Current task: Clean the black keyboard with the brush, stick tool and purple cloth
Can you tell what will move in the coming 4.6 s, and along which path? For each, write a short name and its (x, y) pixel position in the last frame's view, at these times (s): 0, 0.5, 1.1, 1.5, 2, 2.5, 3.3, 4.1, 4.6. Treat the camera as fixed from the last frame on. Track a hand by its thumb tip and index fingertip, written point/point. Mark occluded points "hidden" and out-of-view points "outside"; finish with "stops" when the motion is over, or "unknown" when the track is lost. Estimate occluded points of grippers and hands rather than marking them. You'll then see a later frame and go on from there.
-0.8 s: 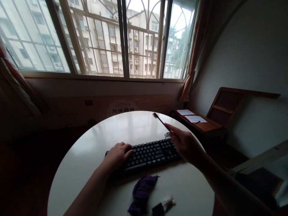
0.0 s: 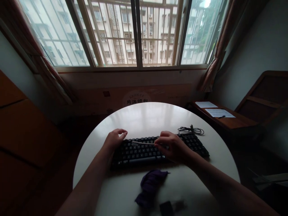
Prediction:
wooden toothbrush: (149, 144) (144, 172) (147, 197) (146, 153) (155, 134) (158, 131) (146, 140) (133, 136) (130, 134)
purple cloth: (151, 187) (151, 187) (147, 191) (146, 154) (153, 141) (131, 133) hidden (128, 137) (126, 137)
black wire keycap puller: (166, 208) (166, 208) (166, 208) (166, 208) (166, 208) (166, 208) (166, 208) (159, 197) (157, 146)
left hand: (127, 133)/(127, 134) (121, 130)/(121, 133) (125, 129)/(124, 132) (122, 129)/(122, 131) (154, 149)/(155, 141) (130, 138)/(132, 133) (150, 144)/(149, 151) (131, 131)/(130, 137) (128, 129)/(128, 134)
right hand: (156, 147)/(156, 148) (155, 174)/(153, 175) (158, 194)/(160, 192) (154, 160)/(155, 160) (158, 146)/(157, 146) (159, 140)/(160, 142) (152, 151)/(151, 152) (162, 194)/(165, 194) (159, 147)/(155, 147)

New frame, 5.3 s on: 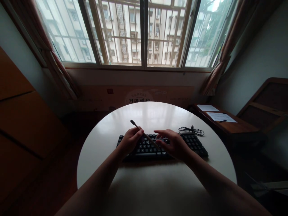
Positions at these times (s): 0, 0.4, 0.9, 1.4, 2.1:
wooden toothbrush: (146, 135) (152, 135) (151, 145) stops
purple cloth: hidden hidden (132, 143) (150, 156) (110, 192)
left hand: (144, 131)/(143, 137) (143, 139)/(140, 140) (140, 129)/(137, 134) (153, 141)/(151, 143) (120, 121)/(120, 127)
right hand: (156, 142)/(154, 133) (161, 138)/(157, 136) (162, 144)/(156, 140) (150, 155)/(151, 147) outside/(118, 205)

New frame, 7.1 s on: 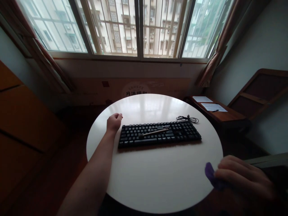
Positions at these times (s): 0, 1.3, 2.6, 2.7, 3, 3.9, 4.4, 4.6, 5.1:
wooden toothbrush: (154, 132) (154, 132) (152, 132) (152, 132) (154, 133) (158, 155) (160, 161) stops
purple cloth: (212, 176) hidden (172, 180) stops
black wire keycap puller: (159, 128) (159, 128) (155, 130) (156, 131) (158, 133) hidden hidden hidden (158, 153)
right hand: (224, 177)/(218, 180) (173, 204)/(172, 207) (157, 133)/(156, 130) (157, 133)/(157, 131) (158, 134)/(158, 133) (165, 152)/(167, 155) (164, 160)/(163, 161) (159, 155)/(153, 153) (156, 159)/(146, 153)

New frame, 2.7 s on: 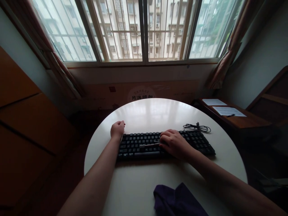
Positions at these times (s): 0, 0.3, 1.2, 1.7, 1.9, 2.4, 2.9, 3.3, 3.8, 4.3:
wooden toothbrush: (155, 145) (156, 147) (160, 178) (160, 191) stops
black wire keycap puller: (159, 142) (161, 146) hidden hidden hidden (160, 172) (160, 171) (159, 172) (160, 170) (162, 173)
right hand: (160, 145)/(161, 142) (161, 146)/(162, 145) (170, 169)/(172, 173) (168, 182)/(167, 183) (162, 174)/(155, 171) (158, 178)/(146, 170) (157, 171)/(151, 168) (156, 173)/(155, 172) (155, 174)/(152, 170) (161, 156)/(157, 155)

